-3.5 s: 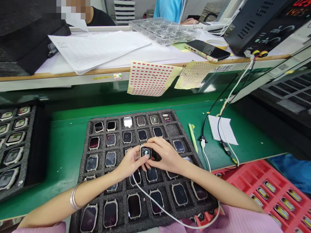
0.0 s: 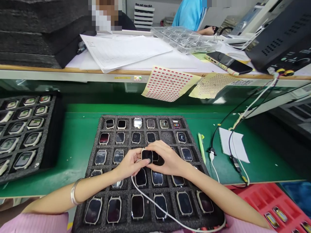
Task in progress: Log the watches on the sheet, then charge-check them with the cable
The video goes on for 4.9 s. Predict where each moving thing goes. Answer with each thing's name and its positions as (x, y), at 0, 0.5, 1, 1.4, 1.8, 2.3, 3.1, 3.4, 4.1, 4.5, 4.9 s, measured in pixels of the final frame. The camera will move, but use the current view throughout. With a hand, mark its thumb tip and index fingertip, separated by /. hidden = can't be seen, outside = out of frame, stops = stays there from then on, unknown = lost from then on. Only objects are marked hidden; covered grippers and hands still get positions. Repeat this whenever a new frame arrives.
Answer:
silver smartwatch: (147, 156) (147, 156) (168, 138) stops
silver smartwatch: (151, 137) (151, 137) (151, 137) (151, 137) (140, 152) (137, 154) (137, 155) (138, 156) (144, 146) (149, 141) (152, 136)
silver smartwatch: (136, 137) (136, 137) (136, 137) (136, 137) (136, 137) (136, 137) (136, 137) (136, 137) (136, 137) (135, 135) (125, 149)
white charging cable with black dock: (150, 199) (149, 200) (144, 195) (145, 194) (144, 194) (142, 193) (142, 194) (142, 194) (138, 191) (136, 188) (134, 189)
left hand: (151, 160)/(149, 158) (152, 160)/(151, 157) (145, 161)/(144, 156) (144, 160)/(143, 154) (143, 161)/(144, 152) (141, 157)/(141, 156) (142, 158)/(142, 156) (142, 159)/(142, 154) (132, 159)/(133, 153) (130, 158)/(132, 150) (129, 154)/(131, 149)
right hand: (149, 162)/(146, 152) (149, 163)/(145, 153) (168, 141)/(166, 132) (152, 142)/(149, 134) (143, 157)/(137, 146) (140, 160)/(134, 150) (138, 162)/(135, 151) (139, 162)/(135, 151) (142, 141)/(140, 133) (133, 143)/(131, 133) (126, 156)/(121, 146)

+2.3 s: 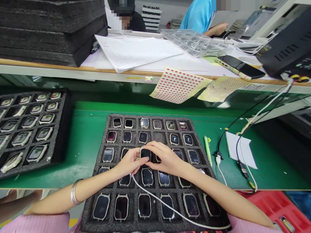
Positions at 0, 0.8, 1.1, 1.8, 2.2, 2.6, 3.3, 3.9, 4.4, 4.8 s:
silver smartwatch: (145, 154) (146, 156) (146, 156) (153, 147) (157, 142) (160, 137) stops
silver smartwatch: (143, 137) (143, 137) (143, 137) (143, 137) (143, 136) (134, 148) (134, 155) (135, 156) stops
white charging cable with black dock: (151, 194) (151, 194) (150, 195) (147, 191) (144, 188) (143, 188) (142, 191) stops
left hand: (150, 157)/(149, 157) (151, 159)/(149, 157) (151, 160)/(150, 155) (141, 158)/(141, 153) (139, 158)/(140, 150) (138, 154)/(139, 149) (139, 159)/(139, 155) (139, 158)/(140, 155) (139, 159)/(141, 155) (139, 160)/(142, 153)
right hand: (148, 161)/(143, 150) (146, 162)/(144, 151) (147, 162)/(144, 151) (149, 142)/(147, 133) (141, 144)/(139, 133) (135, 156)/(129, 146) (134, 163)/(131, 152) stops

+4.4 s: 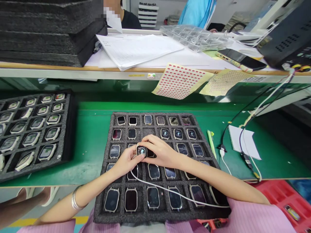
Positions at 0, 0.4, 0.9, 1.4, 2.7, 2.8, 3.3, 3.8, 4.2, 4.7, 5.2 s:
silver smartwatch: (141, 151) (142, 153) (143, 152) (141, 154) (140, 158) (140, 158) (142, 153) (143, 150) (140, 152) (139, 153) (139, 154)
left hand: (146, 154)/(147, 150) (146, 155)/(148, 149) (146, 155)/(148, 150) (146, 158)/(147, 152) (144, 165)/(146, 162) (145, 164)/(146, 161) (145, 157)/(147, 149) (146, 160)/(147, 152) (145, 160)/(146, 154) (143, 156)/(144, 155) (144, 157)/(143, 157)
right hand: (143, 158)/(138, 147) (143, 158)/(138, 147) (144, 159)/(139, 146) (142, 160)/(137, 149) (147, 162)/(139, 152) (148, 162)/(138, 152) (143, 160)/(137, 148) (146, 157)/(140, 144) (143, 157)/(137, 147) (142, 159)/(135, 147) (141, 159)/(135, 148)

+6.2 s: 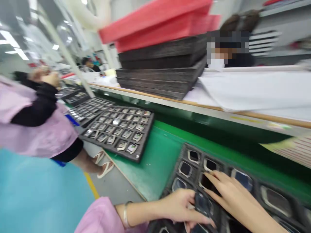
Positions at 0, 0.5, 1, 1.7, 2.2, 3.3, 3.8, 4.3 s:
silver smartwatch: (245, 208) (238, 204) stops
silver smartwatch: (207, 182) (198, 202) (195, 201) (198, 211) (198, 210) hidden hidden (202, 179)
silver smartwatch: (185, 169) (185, 169) (185, 169) (185, 169) (185, 169) (185, 169) (183, 178) (181, 188)
white charging cable with black dock: (203, 206) outside outside outside outside (181, 188) (176, 204) (170, 221)
left hand: (212, 224)/(206, 214) (207, 228)/(202, 205) (203, 211)/(202, 206) (203, 219)/(204, 213) (204, 220)/(204, 214) (190, 220)/(190, 198) unknown
right hand: (206, 185)/(204, 178) (205, 213)/(197, 194) (198, 213)/(191, 193) (198, 221)/(193, 200) (199, 220)/(194, 201) unknown

